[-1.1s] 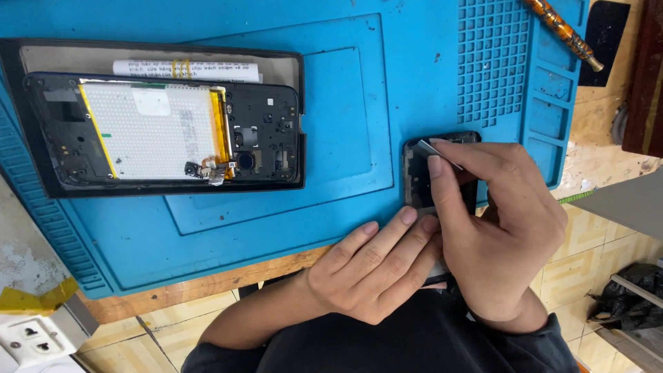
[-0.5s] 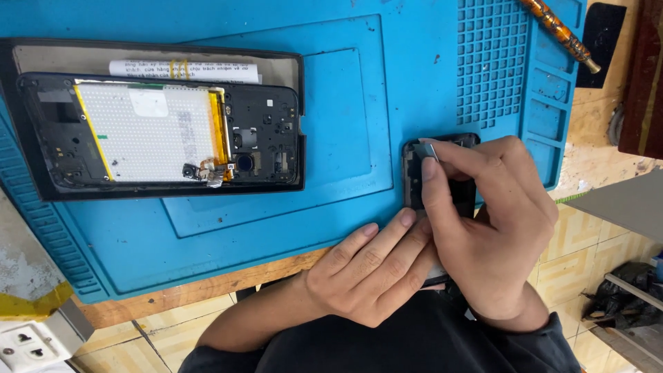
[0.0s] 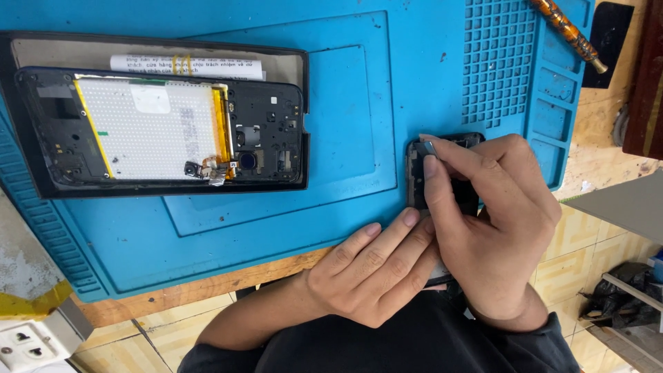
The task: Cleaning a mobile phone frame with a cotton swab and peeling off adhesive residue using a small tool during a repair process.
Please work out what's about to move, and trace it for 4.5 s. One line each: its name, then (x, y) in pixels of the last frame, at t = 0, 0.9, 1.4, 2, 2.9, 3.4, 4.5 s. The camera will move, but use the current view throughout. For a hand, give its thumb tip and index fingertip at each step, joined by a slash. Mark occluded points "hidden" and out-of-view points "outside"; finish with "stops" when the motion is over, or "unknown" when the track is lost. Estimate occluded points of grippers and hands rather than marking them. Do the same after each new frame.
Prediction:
small metal scraper blade: (428, 147) (419, 153) (419, 154) (433, 146) (423, 158) (422, 163) (431, 146)
right hand: (432, 153)/(433, 140) (430, 159)/(425, 141) (433, 162)/(423, 143) (438, 156)/(441, 137) (436, 158)/(427, 150) (436, 169)/(426, 157) (438, 148)/(438, 137)

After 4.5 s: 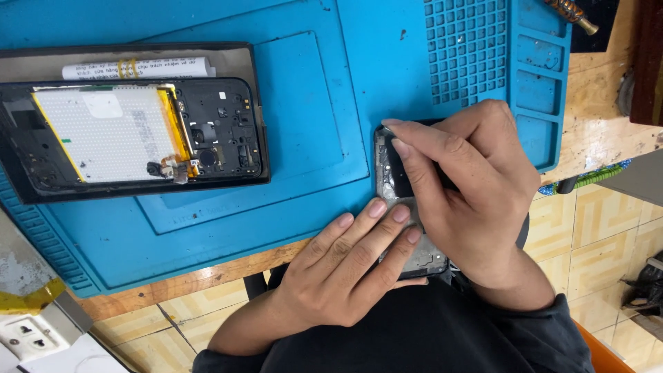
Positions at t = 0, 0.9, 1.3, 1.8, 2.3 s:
small metal scraper blade: (391, 132) (385, 149) (384, 160) hidden hidden
left hand: (408, 244)/(417, 228) (409, 242)/(417, 231) (410, 244)/(419, 230) (441, 295)/(418, 245) (433, 285)/(443, 275)
right hand: (400, 133)/(396, 122) (403, 150)/(387, 142) (402, 160)/(386, 149) (412, 195)/(390, 169) (490, 125)/(478, 94)

